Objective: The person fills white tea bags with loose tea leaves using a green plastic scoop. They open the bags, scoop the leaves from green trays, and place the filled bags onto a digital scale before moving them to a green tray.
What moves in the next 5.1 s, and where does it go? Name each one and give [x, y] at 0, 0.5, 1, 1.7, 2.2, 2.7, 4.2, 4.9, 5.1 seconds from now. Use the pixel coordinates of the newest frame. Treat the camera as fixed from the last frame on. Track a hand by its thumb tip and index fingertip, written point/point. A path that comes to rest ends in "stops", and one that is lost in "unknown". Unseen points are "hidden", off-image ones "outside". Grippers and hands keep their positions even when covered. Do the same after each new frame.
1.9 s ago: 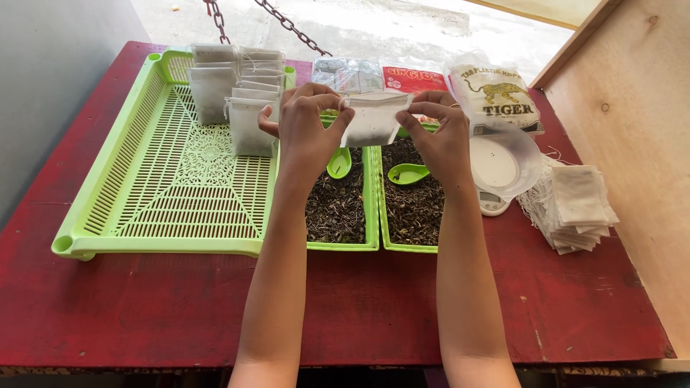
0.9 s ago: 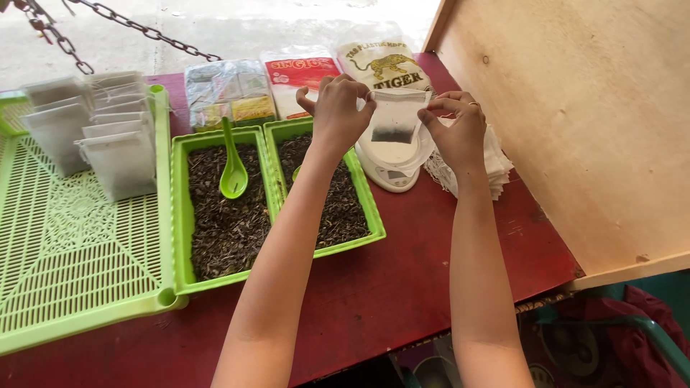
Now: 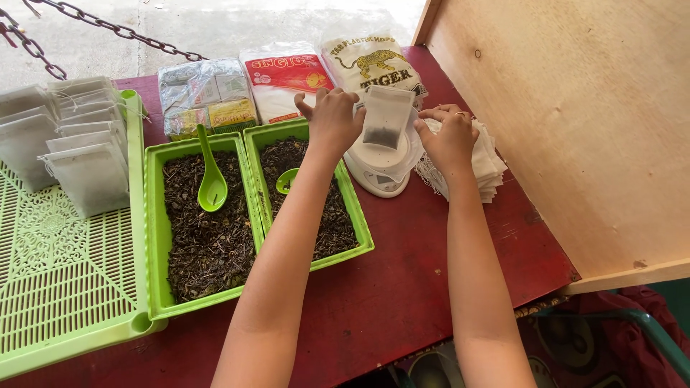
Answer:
white tea bag: [385, 117] [381, 120] [384, 119] [386, 123] [388, 120] [391, 121] [72, 198] [101, 196] [97, 195]
left hand: [363, 109]/[360, 104] [361, 112]/[359, 111] [368, 109]/[366, 105] [362, 104]/[372, 101] [374, 98]/[377, 98] [375, 109]/[374, 107] [31, 192]/[41, 194] [65, 185]/[67, 176] [64, 184]/[44, 163]
right hand: [417, 124]/[419, 119] [428, 127]/[428, 121] [415, 120]/[417, 111] [405, 107]/[406, 101] [411, 105]/[414, 99] [417, 118]/[421, 111] [104, 177]/[114, 173] [131, 178]/[134, 173] [125, 172]/[129, 161]

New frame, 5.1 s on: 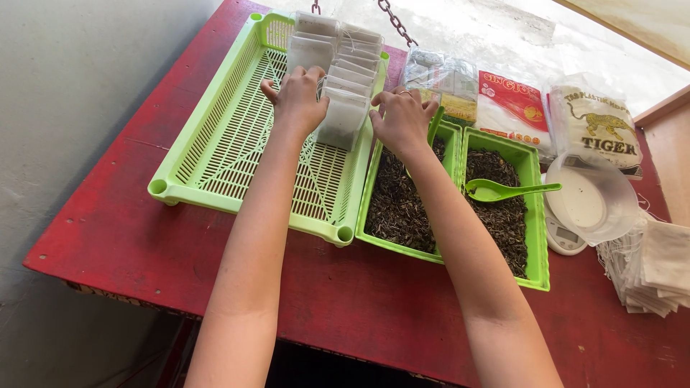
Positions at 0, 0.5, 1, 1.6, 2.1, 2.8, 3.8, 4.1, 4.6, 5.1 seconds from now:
white tea bag: [667, 257] [667, 257] [667, 257] [643, 251] [640, 250] [663, 245] [672, 212] [638, 170] [580, 119] [484, 131]
left hand: [326, 99]/[323, 78] [370, 92]/[369, 82] [528, 132]/[530, 132] [663, 237]/[659, 236] [633, 245]/[629, 241] [660, 251]/[655, 239] [682, 222]/[650, 213] [639, 172]/[628, 176] [588, 121]/[576, 128] [482, 133]/[474, 135]
right hand: [369, 112]/[373, 105] [399, 110]/[400, 107] [567, 140]/[563, 137] outside [677, 260]/[688, 260] outside outside outside [609, 142]/[605, 143] [522, 144]/[520, 145]

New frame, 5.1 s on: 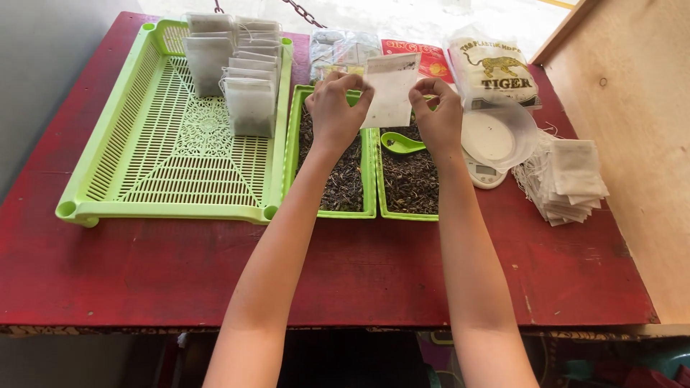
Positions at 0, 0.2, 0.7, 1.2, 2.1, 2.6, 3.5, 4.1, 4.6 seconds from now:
white tea bag: [389, 91] [386, 98] [377, 111] [373, 120] [379, 114] [390, 110] [368, 107] [377, 101] [374, 108]
left hand: [374, 88]/[369, 92] [365, 100]/[364, 98] [357, 96]/[356, 92] [362, 99]/[360, 104] [371, 97]/[371, 100] [382, 92]/[360, 80] [363, 85]/[361, 86] [376, 93]/[366, 84] [361, 88]/[360, 91]
right hand: [412, 91]/[412, 92] [408, 87]/[409, 87] [397, 101]/[399, 98] [391, 108]/[391, 101] [386, 106]/[391, 96] [386, 97]/[399, 92] [380, 105]/[377, 83] [384, 96]/[394, 90] [389, 95]/[404, 95]

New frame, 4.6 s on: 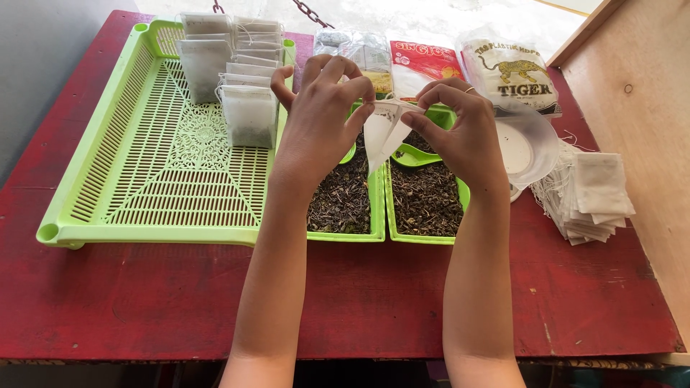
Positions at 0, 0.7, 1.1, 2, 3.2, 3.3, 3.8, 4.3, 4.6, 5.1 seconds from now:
white tea bag: [385, 129] [384, 134] [384, 133] [382, 133] [376, 119] [375, 119] [376, 121] stops
green plastic scoop: [415, 156] [415, 156] [415, 156] [415, 156] [420, 157] [419, 152] [416, 137] [418, 148] [422, 155] [438, 142]
left hand: [370, 107]/[369, 111] [390, 114]/[378, 114] [380, 115]/[377, 117] [404, 165]/[400, 128] [364, 134]/[362, 118] [363, 135]/[362, 117] [361, 133]/[363, 119] [360, 133]/[363, 118] [358, 136]/[364, 120] [356, 134]/[361, 127]
right hand: [403, 115]/[420, 115] [396, 120]/[412, 118] [397, 126]/[400, 102] [409, 123]/[410, 109] [455, 160]/[459, 154] [454, 152]/[459, 146] [431, 114]/[432, 112] [430, 127]/[425, 123] [437, 116]/[436, 128] [478, 100]/[466, 113]

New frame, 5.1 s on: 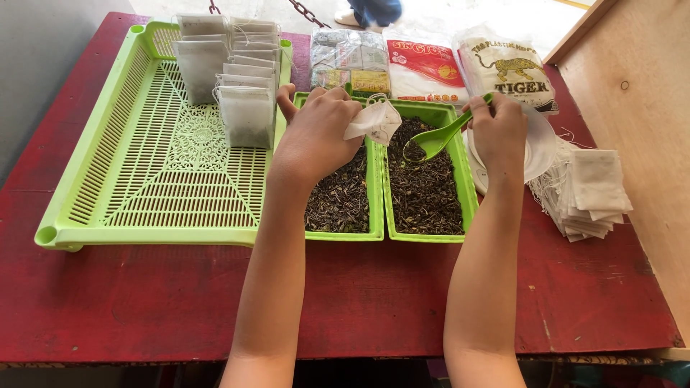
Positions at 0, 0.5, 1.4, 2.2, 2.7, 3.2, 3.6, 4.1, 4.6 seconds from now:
white tea bag: [374, 123] [372, 136] [378, 128] [365, 108] [372, 109] [386, 105] [396, 104] [399, 96] [401, 76]
green plastic scoop: [436, 140] [440, 119] [422, 91] [433, 132] [421, 160] [415, 161] stops
left hand: [354, 133]/[358, 125] [362, 148]/[349, 143] [394, 141]/[373, 141] [370, 120]/[347, 112] [381, 125]/[360, 116] [397, 122]/[374, 114] [379, 120]/[375, 101] [381, 97]/[371, 107] [380, 125]/[374, 117]
right hand: [474, 98]/[463, 111] [495, 76]/[479, 90] [470, 83]/[455, 83] [458, 95]/[459, 102] [465, 136]/[461, 138] [397, 120]/[403, 103] [428, 91]/[427, 84] [412, 110]/[410, 97] [398, 116]/[403, 111]

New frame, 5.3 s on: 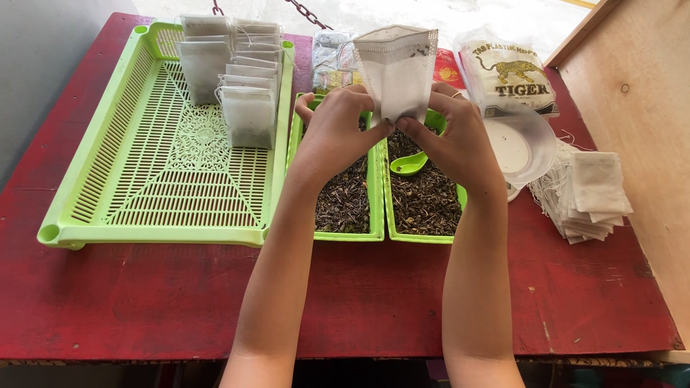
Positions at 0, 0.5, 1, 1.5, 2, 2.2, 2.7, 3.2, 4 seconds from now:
white tea bag: [397, 75] [401, 76] [405, 78] [401, 68] [406, 91] [409, 109] [394, 127] [398, 131] [404, 128]
left hand: [393, 123]/[385, 124] [391, 130]/[380, 122] [390, 122]/[383, 106] [383, 122]/[376, 115] [389, 109]/[389, 110] [393, 126]/[391, 125] [394, 112]/[390, 110] [395, 112]/[390, 111] [399, 119]/[394, 116]
right hand: [396, 121]/[401, 114] [396, 124]/[399, 118] [404, 115]/[412, 113] [403, 114]/[413, 112] [401, 118]/[406, 101] [427, 101]/[426, 91] [415, 112]/[416, 101] [441, 96]/[413, 100] [401, 113]/[416, 110]

